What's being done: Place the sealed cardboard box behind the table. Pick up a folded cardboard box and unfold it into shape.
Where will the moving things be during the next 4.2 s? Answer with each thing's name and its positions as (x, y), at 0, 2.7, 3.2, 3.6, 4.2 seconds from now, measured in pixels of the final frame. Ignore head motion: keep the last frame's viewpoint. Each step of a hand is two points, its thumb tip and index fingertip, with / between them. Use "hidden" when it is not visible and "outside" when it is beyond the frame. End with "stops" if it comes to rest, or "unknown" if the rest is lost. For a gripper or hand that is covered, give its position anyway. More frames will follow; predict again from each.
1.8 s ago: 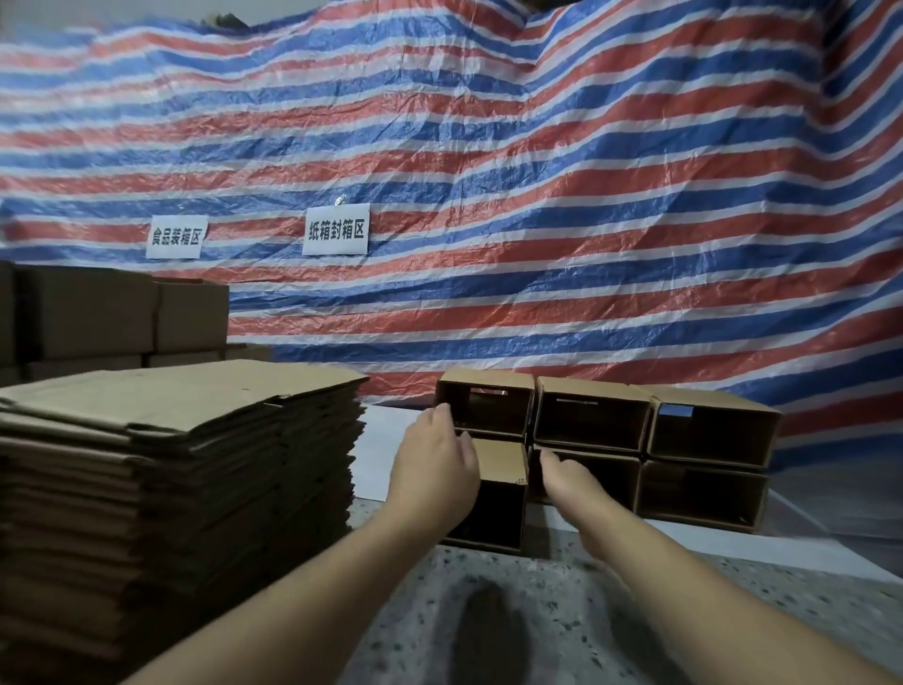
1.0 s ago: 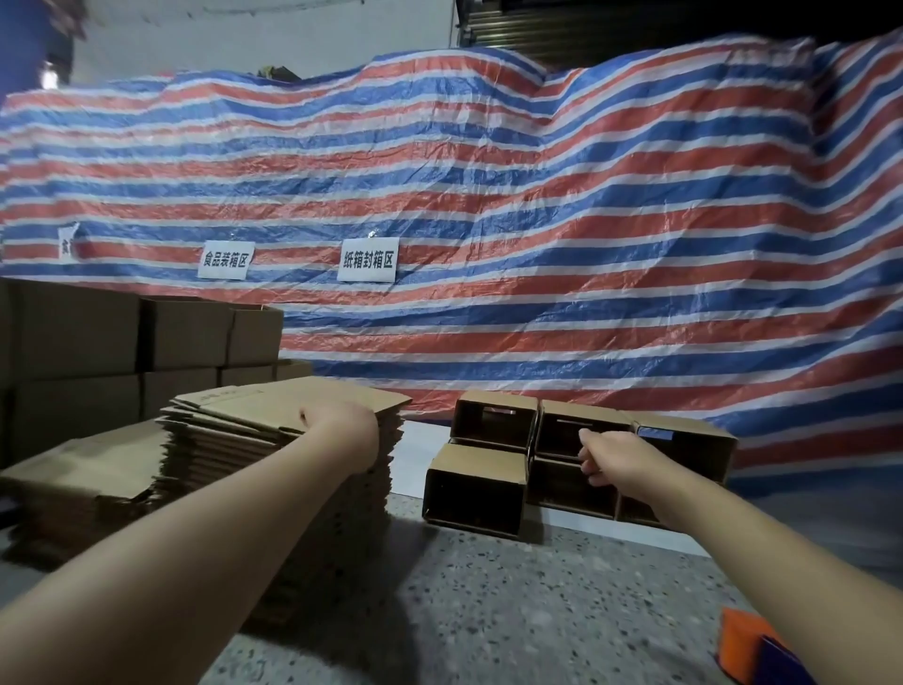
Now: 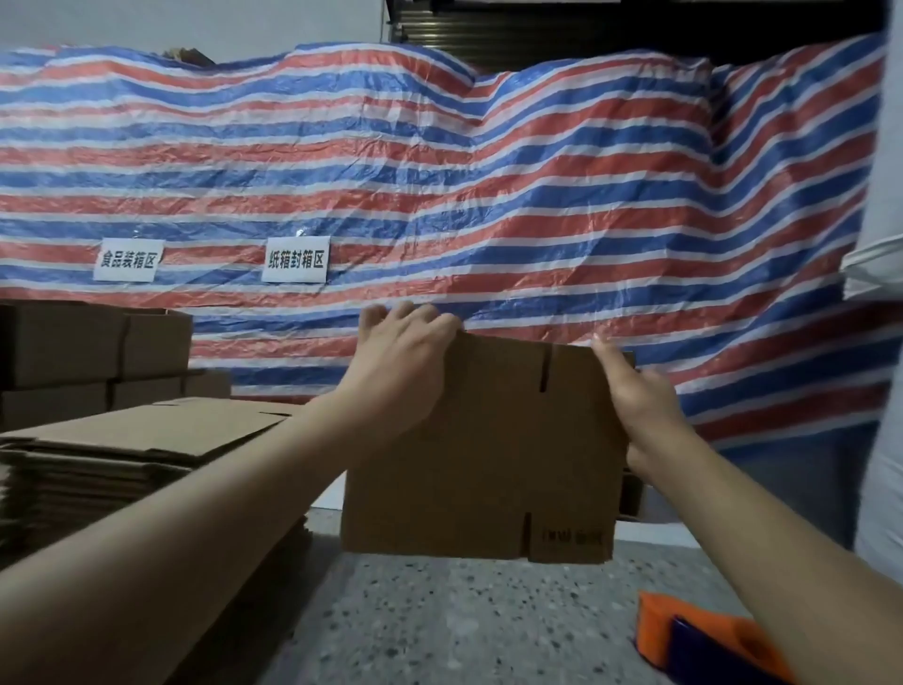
brown cardboard box: (483, 449) hidden (526, 567) (523, 573) (519, 587)

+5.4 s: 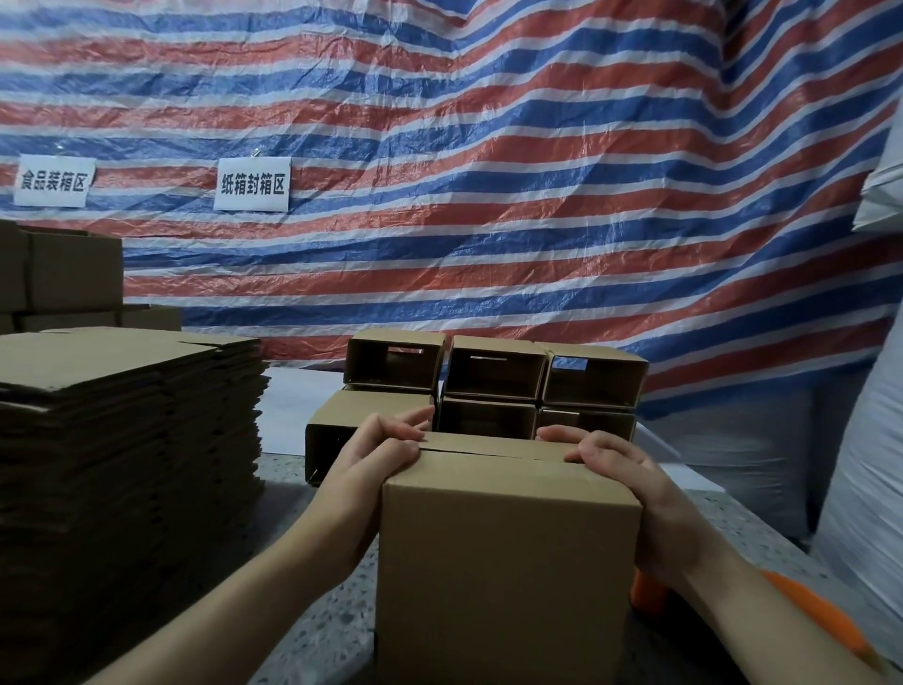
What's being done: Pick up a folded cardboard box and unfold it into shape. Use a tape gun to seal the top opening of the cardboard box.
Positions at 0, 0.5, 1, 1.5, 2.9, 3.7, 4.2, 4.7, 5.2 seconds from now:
brown cardboard box: (505, 554) (515, 551) (513, 572) (510, 568) (502, 569) stops
orange and blue tape gun: (776, 619) (776, 619) (776, 619) (725, 576) (586, 379) (554, 404) (569, 399) (483, 442) (450, 453)
left hand: (424, 453)/(425, 449) (571, 498)/(532, 452) (562, 514)/(531, 454) (563, 509)/(525, 451) (415, 328)/(451, 370) (438, 371)/(450, 371) (387, 365)/(388, 379) (382, 419)/(375, 442) (388, 439)/(382, 470)
right hand: (571, 446)/(566, 472) (574, 454)/(567, 475) (634, 490)/(685, 524) (674, 539)/(727, 582) (501, 306)/(528, 352) (504, 313)/(526, 356) (524, 338)/(550, 366) (488, 362)/(532, 367) (481, 365)/(528, 380)

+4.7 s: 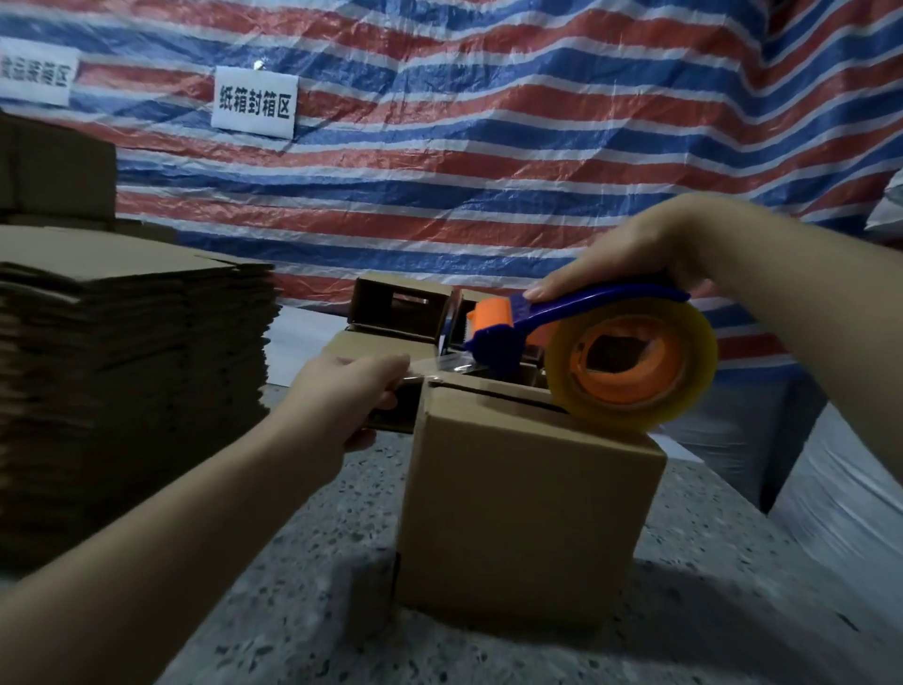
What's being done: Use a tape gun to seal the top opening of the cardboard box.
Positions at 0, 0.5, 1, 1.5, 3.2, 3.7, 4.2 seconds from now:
brown cardboard box: (522, 501) (522, 501) (522, 501) (526, 508) (550, 506) (551, 509) (531, 503)
orange and blue tape gun: (607, 347) (601, 348) (596, 348) (590, 348) (747, 391) (835, 423) (854, 439)
left hand: (409, 353)/(399, 374) (411, 374)/(402, 403) (426, 385)/(416, 441) (441, 355)/(441, 332) (633, 464)/(555, 400) (626, 468)/(552, 418) (680, 487)/(617, 406)

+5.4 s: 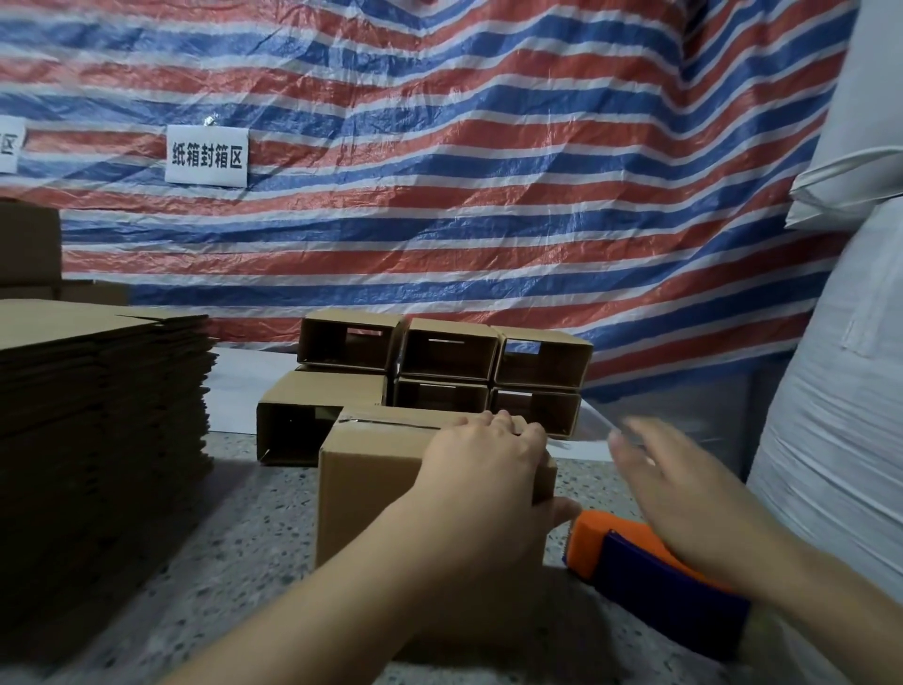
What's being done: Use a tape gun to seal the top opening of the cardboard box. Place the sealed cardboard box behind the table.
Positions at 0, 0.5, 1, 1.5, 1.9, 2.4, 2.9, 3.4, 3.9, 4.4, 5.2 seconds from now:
brown cardboard box: (430, 525) (428, 530) (431, 536) (433, 531) (445, 485) (460, 403) (441, 430) stops
brown cardboard box: (71, 319) (71, 319) (71, 319) (71, 319) (71, 319) (71, 319) (71, 319) (71, 319) (71, 319) (71, 319) (252, 261)
right hand: (613, 433)/(603, 418) (530, 420)/(509, 425) (585, 426)/(546, 429) (544, 456)/(521, 473) (530, 450)/(531, 468) (515, 382)/(508, 395) (487, 418)/(481, 422) (490, 423)/(490, 421) (517, 371)/(522, 394) (433, 305)/(431, 326) (432, 252)/(431, 287)

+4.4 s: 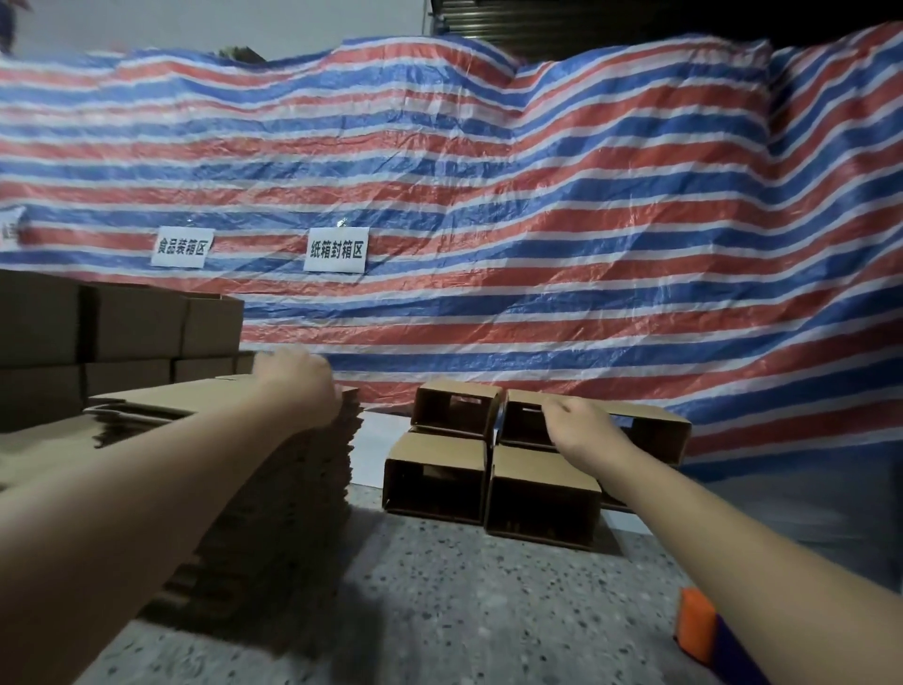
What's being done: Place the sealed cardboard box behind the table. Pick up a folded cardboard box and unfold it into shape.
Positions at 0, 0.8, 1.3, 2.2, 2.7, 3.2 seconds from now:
brown cardboard box: (212, 394) (378, 340) (527, 422) (532, 561) (531, 567) (524, 557)
left hand: (339, 380)/(309, 372) (371, 295)/(375, 280) (487, 309)/(485, 306) (473, 421)/(473, 440) (488, 426)/(461, 441) (469, 417)/(450, 431)
right hand: (548, 391)/(543, 407) (551, 354)/(546, 377) (675, 315)/(648, 349) (632, 448)/(616, 473) (644, 443)/(604, 452) (635, 435)/(592, 449)

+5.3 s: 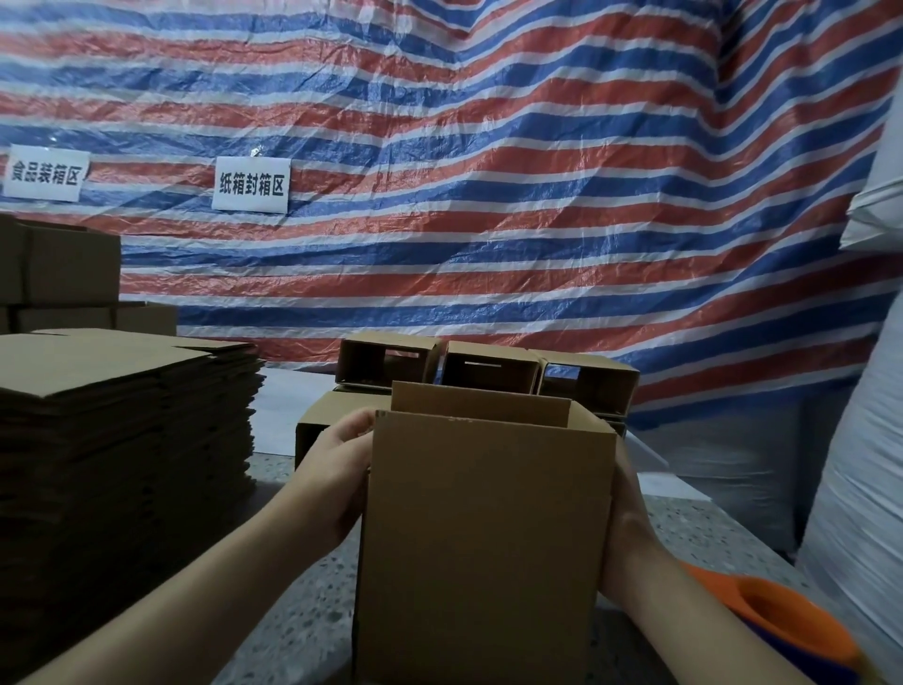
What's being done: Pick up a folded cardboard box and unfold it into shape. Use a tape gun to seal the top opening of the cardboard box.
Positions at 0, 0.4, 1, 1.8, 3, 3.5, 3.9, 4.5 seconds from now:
brown cardboard box: (484, 534) (483, 536) (482, 534) (482, 552) (491, 563) (487, 572) (483, 571) (481, 564)
orange and blue tape gun: (776, 624) (776, 624) (776, 624) (776, 624) (776, 624) (776, 624) (779, 658) (671, 375)
left hand: (404, 435)/(420, 435) (409, 428)/(424, 443) (409, 418)/(429, 438) (415, 438)/(398, 364) (558, 511)/(539, 441) (556, 508)/(536, 446) (551, 502)/(530, 459) (543, 495)/(532, 449)
right hand: (586, 426)/(546, 460) (556, 442)/(543, 471) (552, 462)/(540, 479) (551, 454)/(544, 393) (540, 451)/(546, 469) (667, 547)/(712, 549) (670, 617)/(734, 625) (664, 303)/(637, 367)

